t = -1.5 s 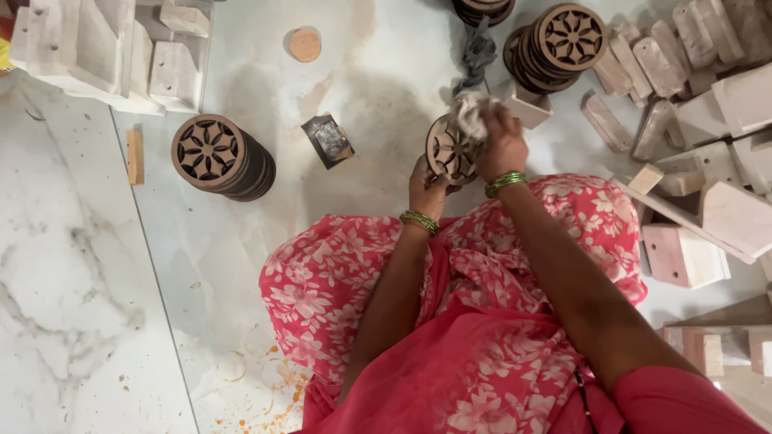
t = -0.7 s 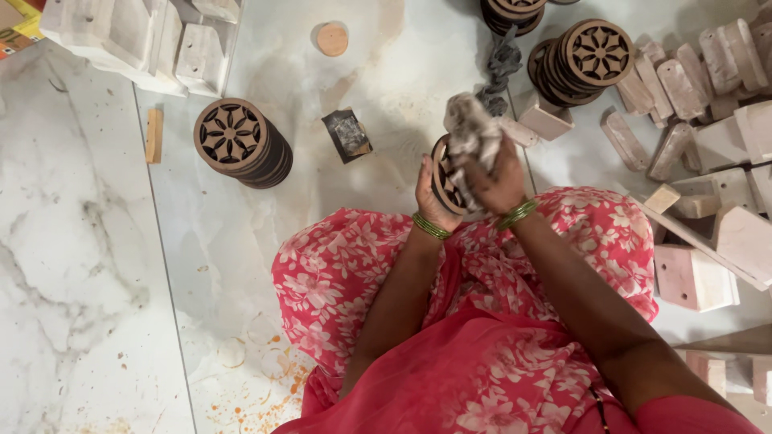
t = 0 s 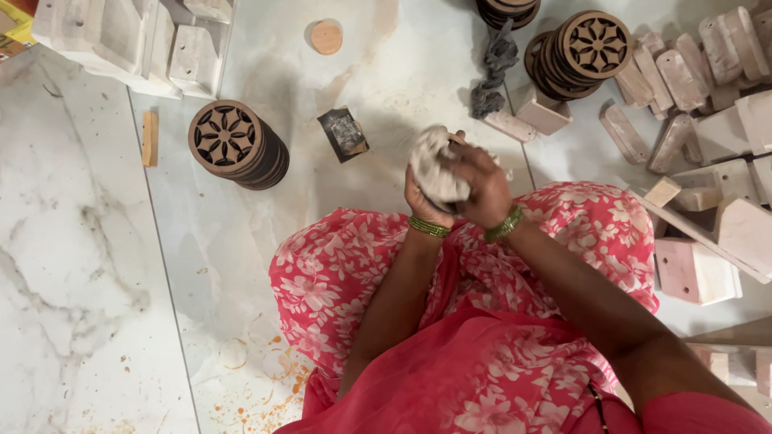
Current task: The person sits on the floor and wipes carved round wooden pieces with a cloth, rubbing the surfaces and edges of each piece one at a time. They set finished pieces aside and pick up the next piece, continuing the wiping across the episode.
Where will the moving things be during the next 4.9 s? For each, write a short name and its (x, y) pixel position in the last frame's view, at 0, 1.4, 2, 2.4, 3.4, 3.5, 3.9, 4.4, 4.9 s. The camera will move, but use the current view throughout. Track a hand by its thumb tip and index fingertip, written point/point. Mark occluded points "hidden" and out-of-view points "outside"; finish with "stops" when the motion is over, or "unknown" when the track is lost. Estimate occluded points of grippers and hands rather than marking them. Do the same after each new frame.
round wooden disc with floral cutouts: (442, 174) (455, 180) (416, 166) (405, 166) (415, 161) (427, 177) (435, 175) (436, 161) (430, 162)
off-white wiping cloth: (439, 164) (475, 142) (424, 191) (436, 169) (423, 176) (444, 142) (450, 133) stops
left hand: (406, 159)/(443, 131) (423, 158)/(454, 138) (385, 158)/(416, 130) (370, 153)/(392, 121) (387, 146)/(408, 133) (403, 154)/(425, 148) (434, 174)/(436, 153) (433, 176)/(439, 147) (427, 174)/(429, 155)
right hand: (459, 178)/(451, 156) (457, 157)/(458, 142) (434, 196)/(430, 171) (437, 174)/(437, 157) (428, 170)/(428, 151) (435, 154)/(440, 133) (449, 148)/(449, 121) (449, 141)/(448, 125) (447, 143)/(445, 127)

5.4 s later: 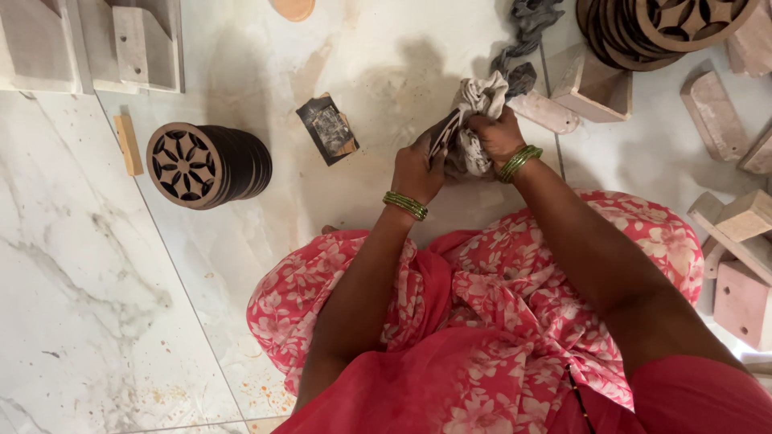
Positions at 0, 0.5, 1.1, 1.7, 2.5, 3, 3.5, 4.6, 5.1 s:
off-white wiping cloth: (481, 108) (466, 120) (474, 111) (461, 145) (468, 126) (461, 144) (468, 129) (476, 118) (460, 128)
right hand: (466, 118)/(467, 110) (461, 128)/(459, 105) (467, 117)/(463, 100) (470, 156)/(459, 117) (476, 133)/(462, 103) (460, 144)/(451, 117) (462, 133)/(456, 108) (475, 125)/(457, 103) (460, 131)/(453, 110)

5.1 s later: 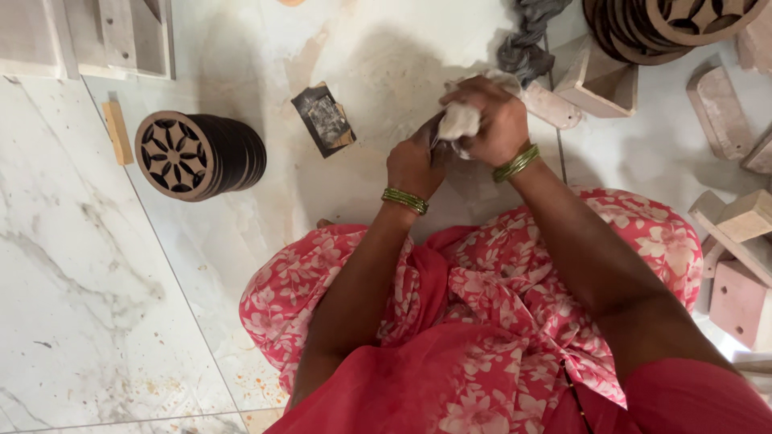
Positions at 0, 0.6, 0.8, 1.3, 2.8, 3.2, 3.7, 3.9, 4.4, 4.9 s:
off-white wiping cloth: (460, 121) (469, 114) (449, 142) (456, 130) (456, 132) (462, 123) (467, 124) (452, 142) (483, 105) (476, 115)
right hand: (460, 124)/(453, 102) (467, 123)/(460, 98) (458, 138)/(447, 112) (450, 138)/(439, 108) (457, 134)/(447, 108) (464, 131)/(450, 99) (459, 139)/(450, 106) (453, 139)/(444, 114) (473, 119)/(462, 93) (476, 121)/(459, 92)

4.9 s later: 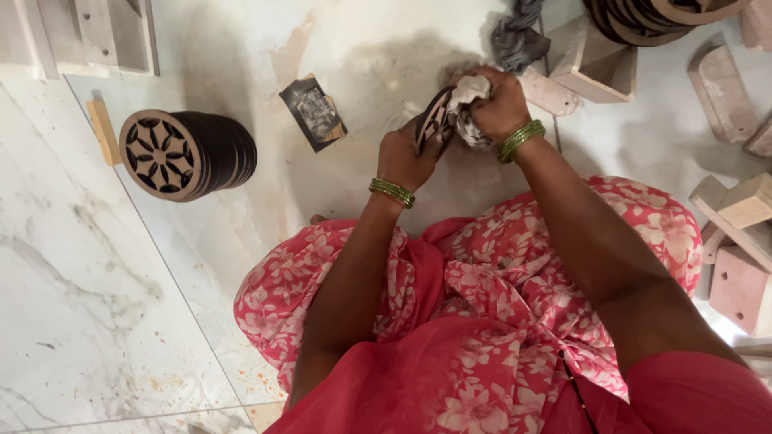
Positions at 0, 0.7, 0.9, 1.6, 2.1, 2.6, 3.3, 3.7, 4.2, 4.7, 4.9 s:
round wooden disc with floral cutouts: (437, 119) (436, 116) (438, 115) (436, 119) (435, 118) (434, 123) (436, 122) (427, 132) (433, 122) stops
off-white wiping cloth: (470, 102) (471, 99) (471, 95) (467, 98) (470, 98) (463, 100) (466, 97) (451, 129) (464, 100) stops
right hand: (471, 108)/(453, 80) (463, 102)/(450, 80) (460, 104)/(449, 81) (459, 108)/(448, 83) (466, 95)/(453, 77) (462, 105)/(448, 86) (462, 107)/(446, 86) (451, 125)/(438, 103) (459, 108)/(444, 84) (464, 101)/(447, 81) (455, 114)/(446, 87)

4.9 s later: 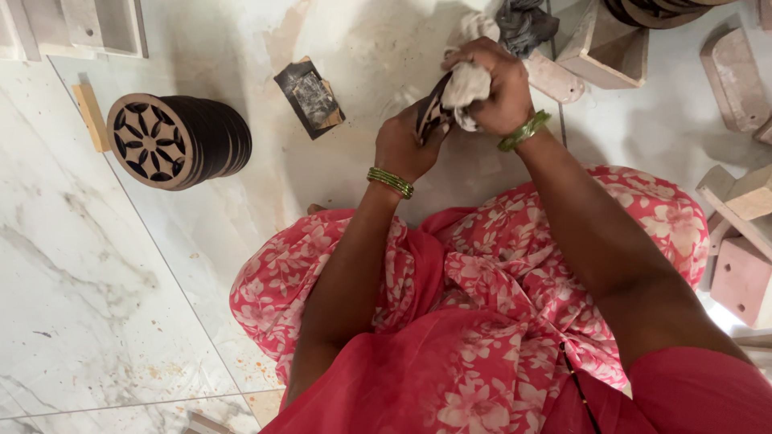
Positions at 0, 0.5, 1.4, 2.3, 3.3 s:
off-white wiping cloth: (467, 87) (470, 83) (455, 104) (457, 93) (476, 77)
right hand: (457, 100)/(447, 71) (468, 80)/(454, 60) (450, 105)/(441, 82) (455, 95)/(444, 71) (469, 85)/(456, 59)

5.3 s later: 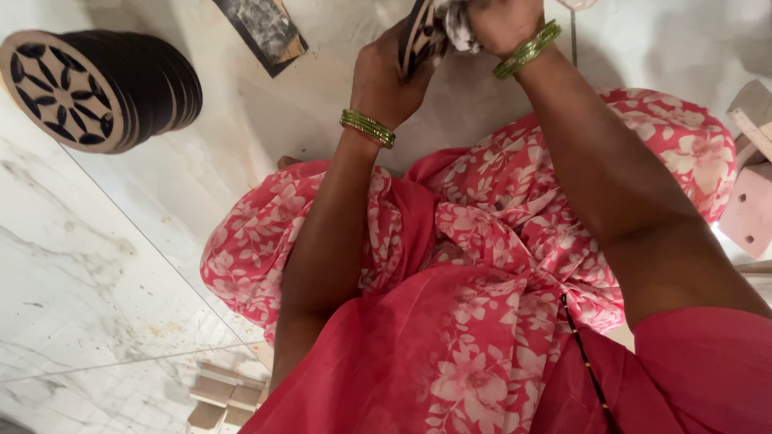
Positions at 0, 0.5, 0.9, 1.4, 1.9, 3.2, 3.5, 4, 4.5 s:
round wooden disc with floral cutouts: (423, 31) (430, 36) (426, 8) (441, 80) (424, 118) (435, 99) (451, 103) (448, 109) (456, 112)
off-white wiping cloth: hidden hidden hidden (467, 113) (437, 168) (434, 153) (476, 57) (485, 46) (488, 32)
left hand: (430, 58)/(421, 14) (429, 45)/(420, 23) (414, 7)/outside (385, 96)/(435, 45) (351, 108)/(405, 75) (382, 99)/(420, 4) (411, 99)/(449, 19) (411, 112)/(444, 16) (414, 112)/(454, 21)

